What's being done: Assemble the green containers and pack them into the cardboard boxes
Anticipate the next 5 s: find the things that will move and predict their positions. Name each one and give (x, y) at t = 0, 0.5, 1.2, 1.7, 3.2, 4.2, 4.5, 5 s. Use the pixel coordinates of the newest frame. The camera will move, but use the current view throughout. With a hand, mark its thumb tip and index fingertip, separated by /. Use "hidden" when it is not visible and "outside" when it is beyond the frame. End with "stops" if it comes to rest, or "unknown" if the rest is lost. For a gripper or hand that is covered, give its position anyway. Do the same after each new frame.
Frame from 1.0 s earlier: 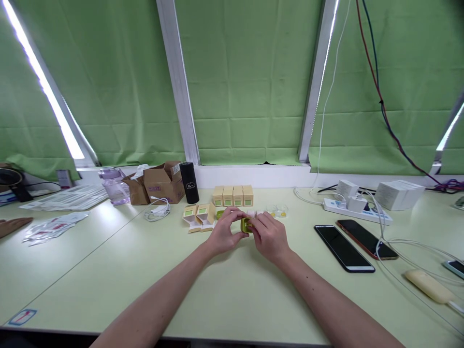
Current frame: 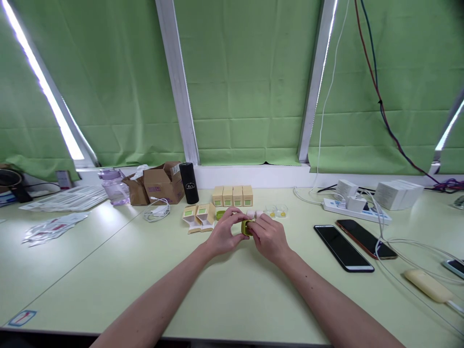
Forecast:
left hand: (248, 236)/(250, 220) (243, 230)/(244, 216) (244, 218)/(244, 219) stops
right hand: (254, 226)/(249, 230) (255, 230)/(244, 214) (256, 226)/(249, 213) stops

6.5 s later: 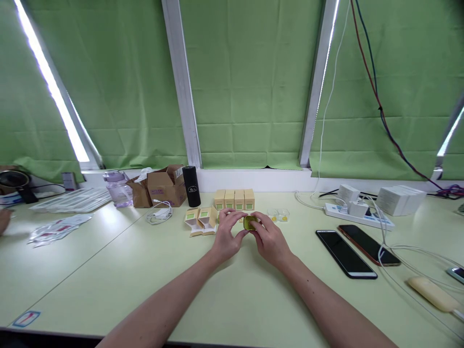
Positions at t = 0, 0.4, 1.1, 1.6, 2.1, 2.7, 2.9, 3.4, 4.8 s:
green cap with loop: (249, 223) (248, 223) (249, 222) (254, 217) (252, 221) (243, 220) (238, 215) stops
left hand: (245, 229)/(249, 217) (245, 228)/(249, 216) (246, 229)/(248, 216) (239, 229)/(246, 213) (244, 231)/(250, 214) (244, 227)/(243, 214) (241, 222)/(236, 210) stops
right hand: (255, 228)/(245, 222) (255, 228)/(246, 223) (255, 228)/(246, 225) (257, 221)/(252, 220) (257, 217)/(255, 225) (258, 218)/(259, 228) (267, 221)/(265, 223) (265, 221)/(260, 219) (254, 225)/(258, 218)

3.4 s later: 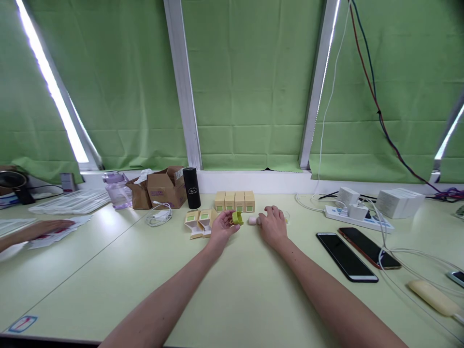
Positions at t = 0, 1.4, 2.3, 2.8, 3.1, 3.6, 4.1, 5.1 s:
green cap with loop: (237, 218) (239, 220) (242, 223) (245, 226) stops
left hand: (242, 226)/(235, 212) (244, 231)/(237, 214) (245, 233)/(242, 217) (246, 236)/(249, 220) (246, 237)/(250, 220) (248, 238)/(251, 221) (250, 236)/(249, 221) (246, 233)/(250, 217)
right hand: (266, 223)/(261, 221) (255, 227)/(259, 220) (253, 225)/(254, 221) (251, 227)/(251, 226) (251, 227)/(251, 226) (252, 226)/(251, 228) (254, 223)/(250, 220) (252, 225)/(252, 219)

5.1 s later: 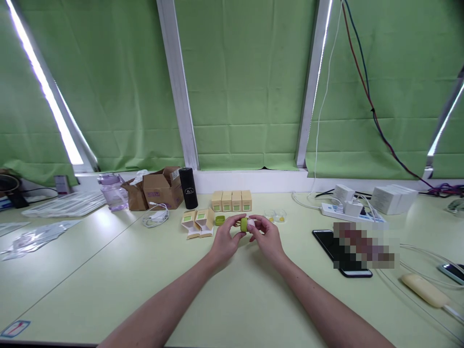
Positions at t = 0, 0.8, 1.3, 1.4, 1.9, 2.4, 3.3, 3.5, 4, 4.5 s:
left hand: (242, 232)/(246, 216) (244, 230)/(245, 209) (246, 227)/(244, 208) (244, 224)/(241, 207) (247, 226)/(247, 211) (247, 225)/(247, 213) (250, 227)/(249, 216) stops
right hand: (248, 224)/(248, 218) (249, 221)/(250, 218) (248, 221)/(250, 222) (247, 225)/(251, 219) (250, 232)/(243, 222) stops

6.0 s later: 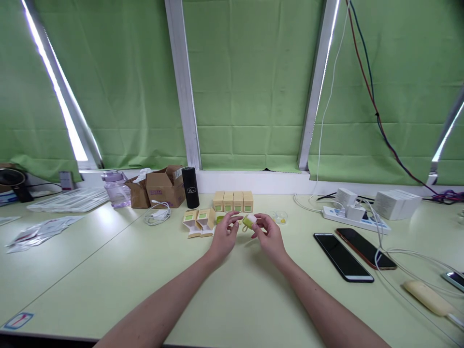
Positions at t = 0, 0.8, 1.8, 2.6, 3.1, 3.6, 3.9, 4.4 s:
green cap with loop: (248, 222) (248, 227) (243, 221) (242, 219) (239, 217) stops
pale pink round insert: (253, 219) hidden (247, 225) (245, 224) (242, 221) stops
clear container with yellow sticker: (271, 217) (271, 217) (271, 217) (266, 224) (264, 228) (262, 223) (260, 227) (255, 233)
left hand: (240, 222)/(240, 213) (245, 232)/(250, 220) (245, 220)/(245, 222) (242, 218)/(242, 220) (240, 216)/(240, 218) (236, 212)/(237, 216) stops
right hand: (252, 223)/(253, 217) (255, 220)/(250, 226) (256, 222)/(254, 229) (273, 227)/(269, 226) (264, 228)/(266, 221) (269, 214)/(258, 213) (263, 220)/(259, 213) (252, 233)/(254, 217)

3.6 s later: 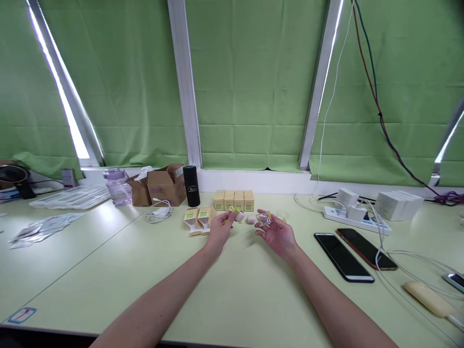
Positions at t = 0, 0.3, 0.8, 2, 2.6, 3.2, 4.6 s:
green cap with loop: (236, 214) (236, 212) (238, 213) (242, 218) (245, 220) (246, 221) (250, 220)
pale pink round insert: (240, 217) (240, 216) (241, 218) (245, 223) (247, 226) (247, 227) hidden
clear container with yellow sticker: (263, 221) (261, 226) (256, 231) (248, 228) (248, 228) (248, 229) (250, 223)
left hand: (237, 211)/(238, 214) (236, 211)/(237, 213) (238, 212)/(239, 214) (243, 217)/(243, 220) (245, 219)/(244, 222) (245, 220)/(244, 221) (249, 229)/(246, 216)
right hand: (270, 213)/(259, 212) (264, 219)/(260, 212) (253, 231)/(255, 216) (251, 227)/(252, 219) (250, 228)/(251, 219) (250, 234)/(251, 220) (252, 227)/(253, 215)

